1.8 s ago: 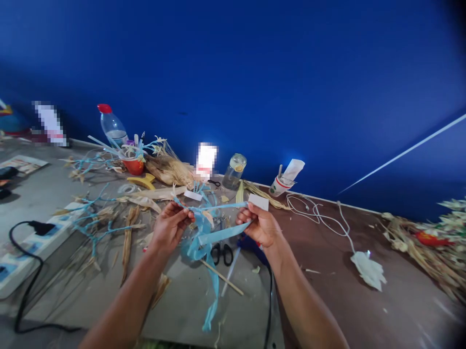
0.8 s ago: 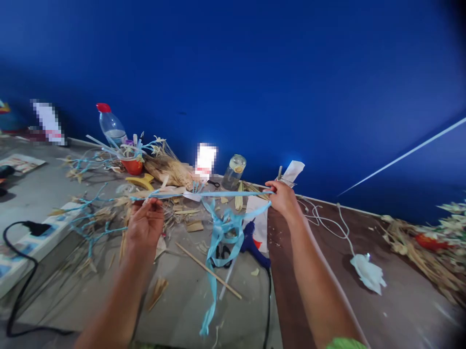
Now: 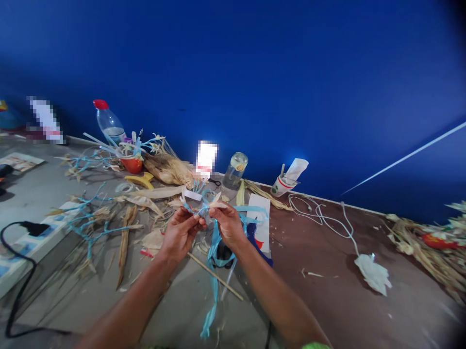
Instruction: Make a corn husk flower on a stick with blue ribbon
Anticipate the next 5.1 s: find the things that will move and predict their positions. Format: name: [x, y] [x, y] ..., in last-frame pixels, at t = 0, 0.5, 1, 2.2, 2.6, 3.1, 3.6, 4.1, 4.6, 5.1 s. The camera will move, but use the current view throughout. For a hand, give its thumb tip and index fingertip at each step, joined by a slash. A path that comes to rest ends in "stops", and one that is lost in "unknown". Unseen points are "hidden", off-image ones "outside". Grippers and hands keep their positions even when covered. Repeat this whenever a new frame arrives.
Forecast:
corn husk flower sprig on blue-wrapped stem: [199, 210] [201, 211] [203, 212] [203, 213] [200, 211] [200, 210] [200, 210] [212, 216] [207, 216] [204, 216]
light blue ribbon: [219, 246] [219, 246] [220, 247] [218, 249] [219, 246] [219, 246] [221, 247] [231, 232] [223, 240] [219, 247]
left hand: [202, 216]/[195, 213] [205, 217]/[199, 214] [207, 220]/[202, 216] [207, 222]/[202, 219] [204, 219]/[198, 217] [200, 219]/[198, 217] [196, 220]/[196, 216] [210, 235]/[210, 230] [207, 229]/[204, 227] [206, 225]/[202, 222]
right hand: [209, 208]/[209, 210] [205, 213]/[201, 214] [208, 214]/[207, 218] [208, 222]/[205, 229] [204, 221]/[205, 223] [208, 220]/[210, 225] [228, 227]/[220, 218] [276, 197]/[272, 183] [228, 204]/[224, 201] [209, 224]/[200, 219]

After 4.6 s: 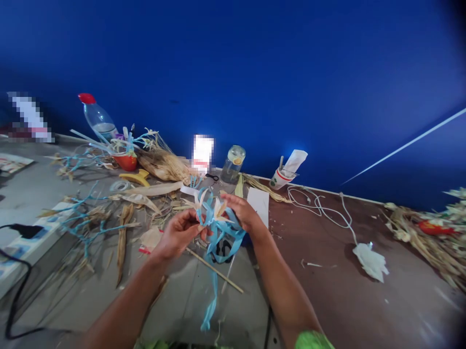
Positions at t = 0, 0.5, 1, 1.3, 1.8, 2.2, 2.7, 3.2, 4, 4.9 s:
corn husk flower sprig on blue-wrapped stem: [204, 212] [200, 212] [200, 211] [200, 211] [207, 209] [206, 210] [201, 208] [198, 206] stops
light blue ribbon: [221, 235] [217, 242] [215, 241] [216, 243] [217, 246] [217, 246] [217, 244] [216, 239] [222, 231] [224, 232]
blue hot glue gun: [246, 238] [246, 238] [246, 238] [246, 238] [246, 238] [246, 238] [246, 238] [246, 238] [251, 235] [275, 207]
left hand: [204, 225]/[201, 223] [203, 221]/[199, 218] [202, 222]/[199, 219] [202, 221]/[199, 219] [207, 223]/[205, 221] [210, 222]/[204, 220] [202, 216]/[196, 213] [198, 213]/[193, 210] [196, 210]/[190, 208] [195, 211]/[188, 209]
right hand: [225, 199]/[221, 196] [206, 220]/[197, 215] [209, 216]/[203, 211] [207, 218]/[203, 219] [211, 223]/[208, 228] [212, 224]/[208, 230] [205, 214]/[203, 216] [209, 211]/[208, 210] [254, 250]/[254, 232] [273, 218]/[256, 212]

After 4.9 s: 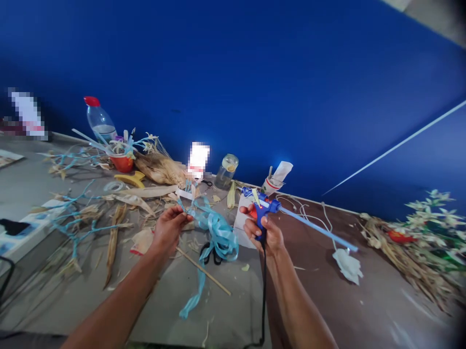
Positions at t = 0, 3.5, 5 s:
light blue ribbon: [216, 233] [206, 249] [207, 250]
blue hot glue gun: [263, 207] hidden [218, 228]

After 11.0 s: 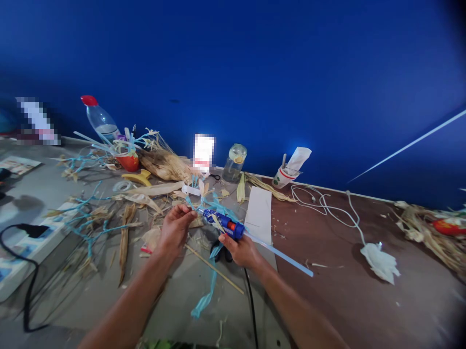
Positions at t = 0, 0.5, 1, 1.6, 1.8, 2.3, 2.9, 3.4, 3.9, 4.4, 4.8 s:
corn husk flower sprig on blue-wrapped stem: [196, 205] [196, 204] [195, 205] [195, 205] [195, 204] [190, 203] [189, 204] [197, 206] [200, 204] [206, 203] [209, 202]
light blue ribbon: [216, 250] [217, 247] [215, 249] [216, 249] [216, 250] [224, 232] [224, 233] [220, 250] [219, 248] stops
blue hot glue gun: [228, 226] [231, 224] [226, 229] [230, 226] [228, 229] [259, 218] [252, 220] stops
left hand: [197, 212]/[188, 211] [197, 212]/[188, 212] [197, 211]/[188, 211] [197, 212]/[188, 211] [197, 211]/[187, 211] [191, 209]/[182, 210] [190, 209]/[181, 210] [198, 214]/[189, 214] [195, 215]/[191, 217] [201, 222]/[201, 223] [199, 212]/[200, 208]
right hand: [218, 234]/[218, 238] [222, 232]/[219, 235] [218, 237]/[214, 231] [220, 234]/[217, 234] [219, 236]/[219, 239] [251, 228]/[246, 222] [253, 227]/[255, 219] [200, 218]/[196, 210] [200, 213]/[199, 215] [203, 214]/[204, 217] [205, 213]/[205, 219]

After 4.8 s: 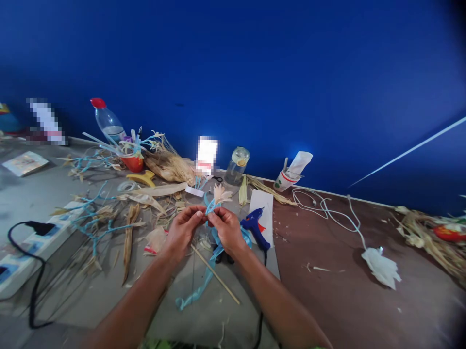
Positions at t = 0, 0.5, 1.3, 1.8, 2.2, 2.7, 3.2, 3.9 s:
corn husk flower sprig on blue-wrapped stem: [213, 203] [208, 206] [199, 210] [199, 208] [199, 207] [197, 210] stops
light blue ribbon: [218, 249] [218, 250] [217, 249] [216, 248] [218, 247] [228, 224] stops
left hand: [203, 213]/[203, 209] [207, 218]/[206, 215] [202, 214]/[201, 213] [202, 214]/[200, 213] [206, 217]/[202, 213] [205, 214]/[200, 216] stops
right hand: [209, 213]/[209, 219] [206, 217]/[206, 220] [203, 220]/[203, 220] [207, 216]/[208, 220] [204, 218]/[207, 223] [205, 220]/[208, 224] [207, 222]/[211, 223] [204, 227]/[205, 230]

